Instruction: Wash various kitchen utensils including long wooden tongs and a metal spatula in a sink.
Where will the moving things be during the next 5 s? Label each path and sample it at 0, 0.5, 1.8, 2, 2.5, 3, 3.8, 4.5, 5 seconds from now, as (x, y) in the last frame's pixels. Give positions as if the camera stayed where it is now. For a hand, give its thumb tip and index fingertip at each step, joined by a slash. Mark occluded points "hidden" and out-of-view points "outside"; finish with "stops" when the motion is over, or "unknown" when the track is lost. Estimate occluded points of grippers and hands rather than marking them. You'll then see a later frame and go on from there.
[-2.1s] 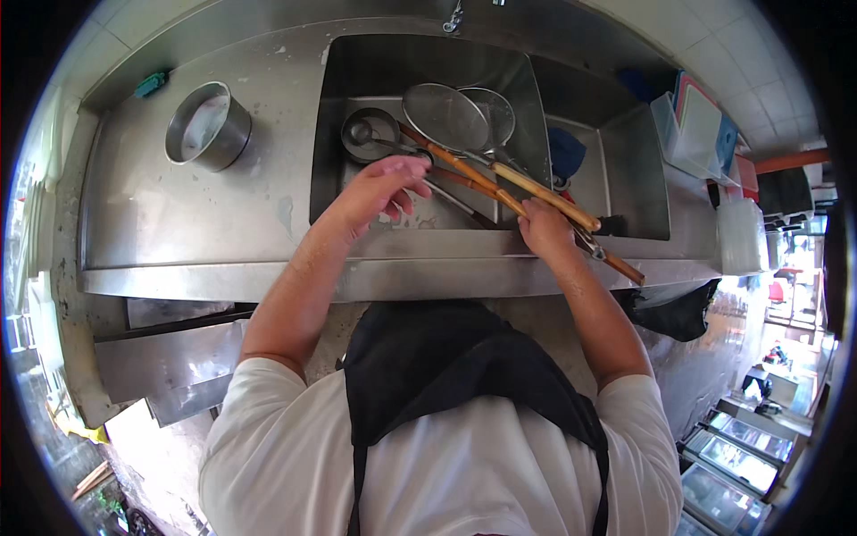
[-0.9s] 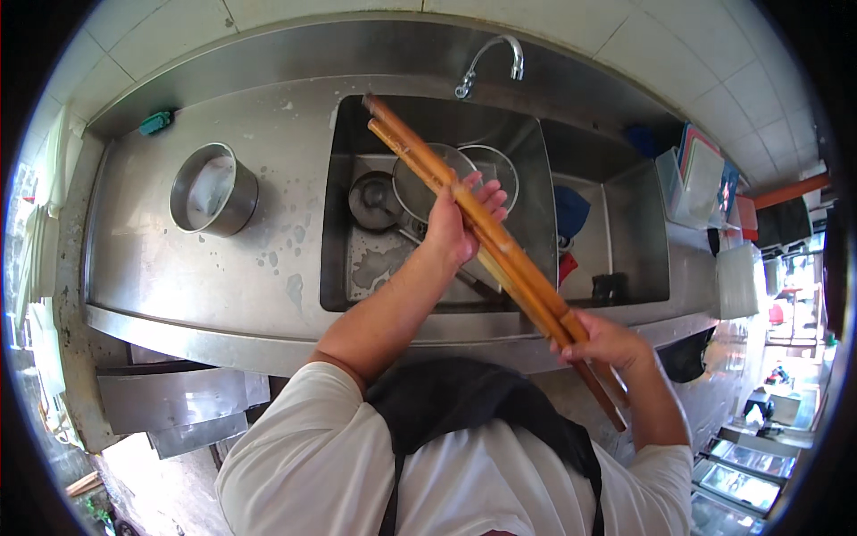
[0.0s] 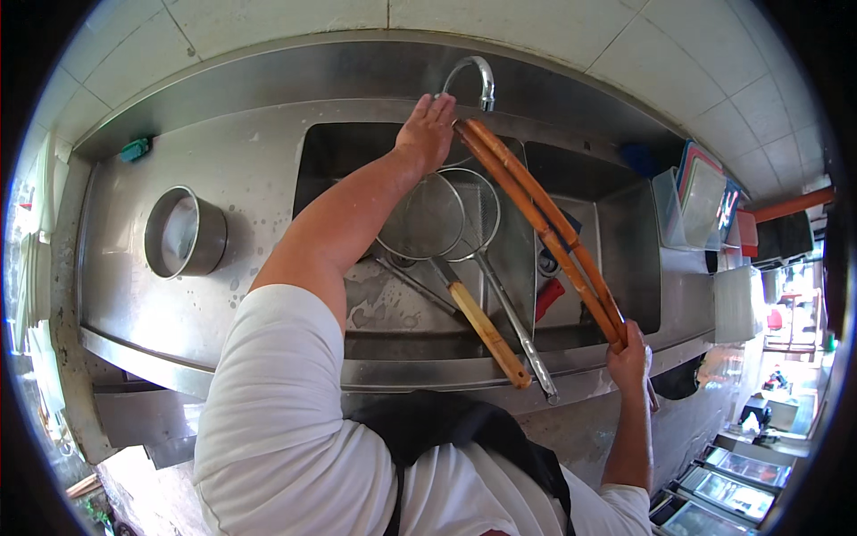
long wooden stick: (557, 251) (551, 229) (513, 198) (559, 250) (390, 103) (454, 152) (485, 300) (351, 338) (351, 263)
long wooden stick: (570, 241) (564, 222) (524, 182) (570, 239) (399, 91) (461, 142) (501, 293) (492, 268) (486, 250)
left hand: (443, 141)/(449, 110) (510, 135)/(514, 138) (489, 129)/(496, 136) (464, 107)/(480, 118) (493, 146)/(491, 139) (497, 141)/(498, 147) (488, 278)/(494, 294) (364, 337)/(371, 336) (337, 380)/(348, 371)
right hand: (616, 345)/(622, 324) (608, 320)/(611, 307) (615, 304)/(619, 297) (635, 356)/(638, 350) (506, 201)/(510, 180) (555, 233)/(557, 217) (507, 348)/(507, 347) (348, 250)/(343, 226) (185, 243)/(186, 218)

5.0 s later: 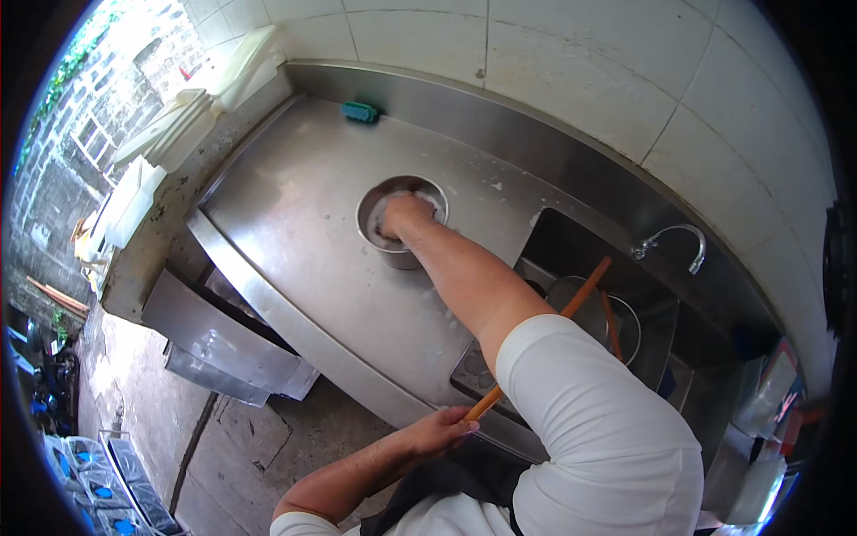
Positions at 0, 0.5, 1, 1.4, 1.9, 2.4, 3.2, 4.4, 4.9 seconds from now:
long wooden stick: (546, 335) (505, 369) (569, 381) (577, 365) (681, 334) (693, 298) (702, 292) (640, 342) (685, 303)
soapy sponge: (395, 217) (601, 272) (660, 343) (629, 341) (700, 322) (639, 316) (611, 352) (653, 332) (629, 313)
left hand: (482, 423)/(484, 419) (493, 395)/(496, 394) (504, 421)/(505, 407) (516, 399)/(514, 381) (631, 361)/(627, 360) (739, 139)/(733, 169) (764, 133)/(756, 160) (589, 370)/(576, 373) (710, 213)/(709, 218)
right hand: (385, 225)/(396, 205) (583, 270)/(609, 251) (669, 323)/(666, 328) (657, 316)/(653, 323) (711, 291)/(709, 299) (619, 311)/(637, 307) (595, 346)/(613, 343) (672, 302)/(667, 311) (611, 302)/(630, 298)

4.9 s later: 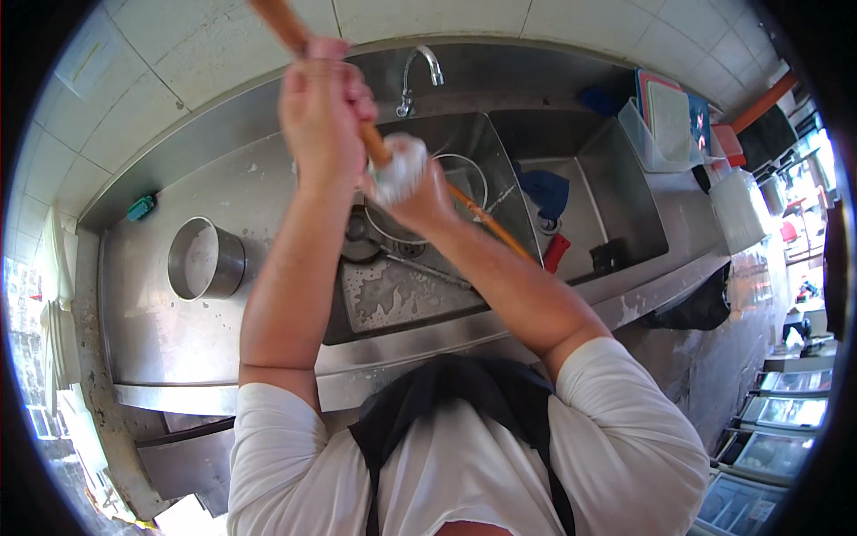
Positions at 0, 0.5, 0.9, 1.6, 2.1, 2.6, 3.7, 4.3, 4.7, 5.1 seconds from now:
long wooden stick: (362, 127) (307, 109) (464, 150) (345, 270) (366, 275) (352, 291) stops
long wooden stick: (498, 232) (498, 232) (492, 226) (488, 222) (483, 210) (397, 153) (394, 209) (282, 317) (285, 326) (300, 303)
soapy sponge: (396, 170) (430, 226) (480, 182) (494, 221) (501, 213) (419, 149) (470, 144) (269, 188) (207, 255) (202, 227)
left hand: (311, 39)/(337, 37) (189, 0)/outside (421, 195)/(406, 183) (339, 309)/(334, 293) (377, 294)/(370, 267) (430, 195)/(449, 195) (355, 265)/(345, 250) (314, 319)/(311, 317) (335, 320)/(330, 319) (327, 326)/(325, 325)
right hand: (360, 180)/(381, 159) (400, 234)/(416, 217) (492, 150)/(476, 150) (491, 227)/(492, 218) (489, 228)/(492, 211) (398, 131)/(411, 101) (475, 108)/(469, 120) (252, 214)/(261, 178) (212, 281)/(210, 260) (204, 241)/(197, 215)

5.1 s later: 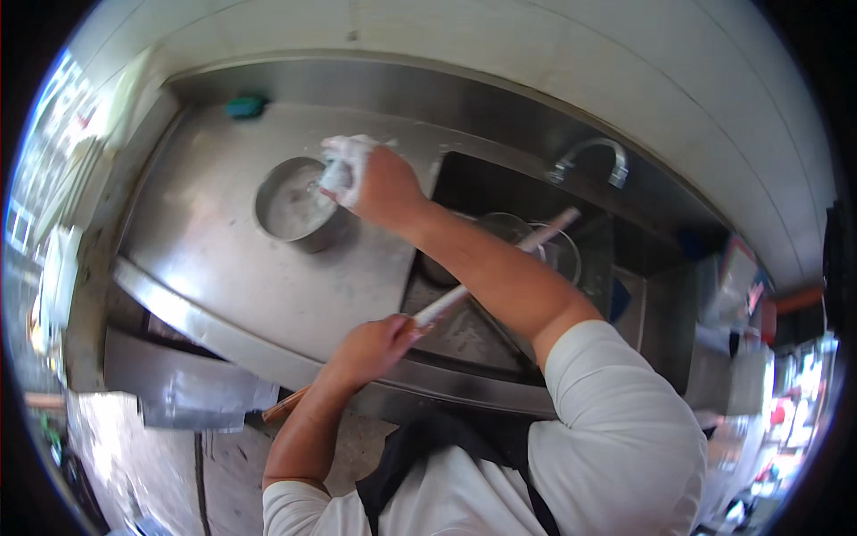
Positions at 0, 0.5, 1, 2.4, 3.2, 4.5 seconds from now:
long wooden stick: (444, 314) (444, 314) (444, 314) (444, 314) (444, 314) (429, 326)
long wooden stick: (428, 315) (499, 307) (584, 261) (523, 192) (607, 299) (425, 310)
soapy sponge: (343, 170) (553, 271) (620, 242) (545, 309) (646, 284) (315, 172)
left hand: (419, 340)/(410, 335) (462, 336)/(453, 326) (550, 296)/(541, 299) unknown
right hand: (338, 186)/(344, 155) (579, 250)/(573, 256) (637, 209)/(633, 214) (530, 318)/(543, 309) (669, 253)/(657, 266) (354, 124)/(357, 144)

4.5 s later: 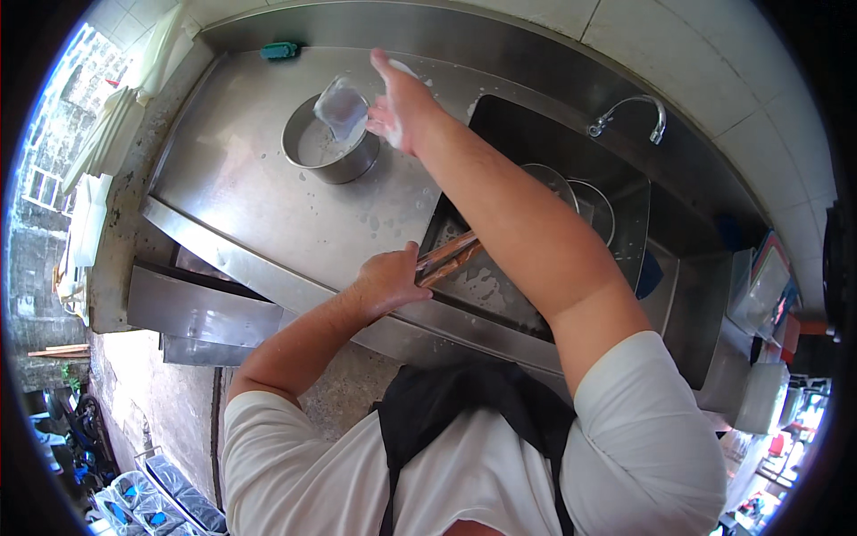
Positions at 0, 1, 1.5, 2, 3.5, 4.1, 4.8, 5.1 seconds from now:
long wooden stick: (449, 267) (613, 315) (638, 277) (657, 290) (514, 51) (665, 262) (677, 296) (636, 211)
long wooden stick: (446, 251) (625, 313) (649, 275) (666, 285) (531, 42) (675, 254) (687, 290) (647, 200)
soapy sponge: (341, 109) (332, 129) stops
chrome faucet handle: (595, 129) (595, 129) (595, 129) (591, 124) hidden (633, 118) stops
left hand: (427, 289)/(408, 260) (568, 207)/(568, 233) (630, 210)/(635, 209) (600, 150)/(586, 132) (632, 153)/(630, 147) (632, 129)/(639, 139) (642, 159)/(640, 157) (644, 164)/(638, 154)
right hand: (378, 59)/(384, 82) (604, 320)/(608, 303) (649, 349)/(663, 330) (675, 349)/(685, 334) (615, 155)/(617, 147) (689, 380)/(700, 382) (700, 413)/(706, 412) (677, 324)/(686, 324)

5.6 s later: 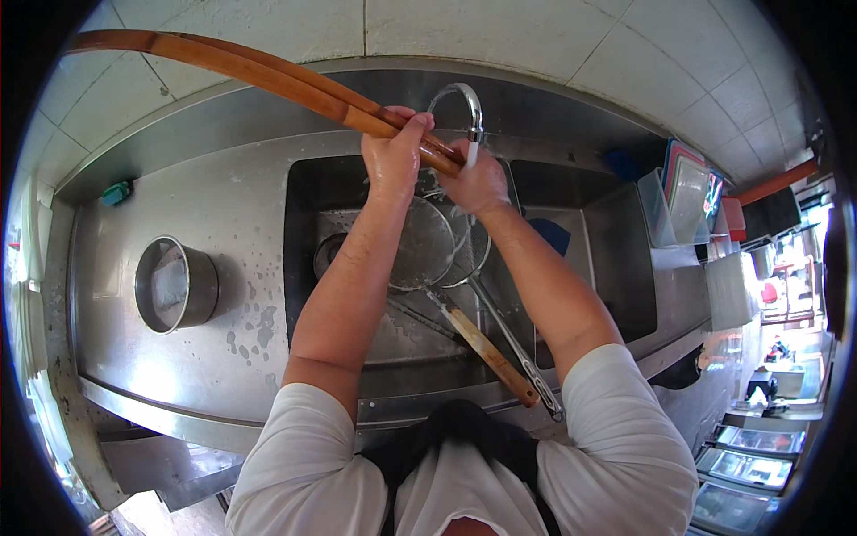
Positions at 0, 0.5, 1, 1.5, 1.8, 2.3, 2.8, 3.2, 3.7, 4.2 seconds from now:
long wooden stick: (274, 84) (452, 184) (557, 256) (289, 92) (285, 86) (537, 237) (452, 173) (276, 119) (506, 206) (533, 239)
long wooden stick: (281, 67) (458, 172) (564, 243) (297, 77) (293, 70) (544, 224) (458, 161) (279, 104) (513, 195) (541, 227)
left hand: (427, 120)/(419, 116) (470, 160)/(473, 159) (467, 148)/(479, 147) (397, 113)/(387, 106) (410, 114)/(396, 105) (449, 141)/(457, 142) (487, 165)/(483, 157) (356, 105)/(342, 97) (466, 150)/(470, 148) (476, 154)/(473, 151)
right hand: (438, 172)/(449, 147) (562, 250)/(568, 238) (628, 327)/(636, 324) (426, 176)/(440, 146) (436, 180)/(450, 152) (614, 300)/(623, 296) (562, 251)/(567, 239) (438, 169)/(446, 145) (594, 276)/(600, 266) (609, 313)/(620, 307)

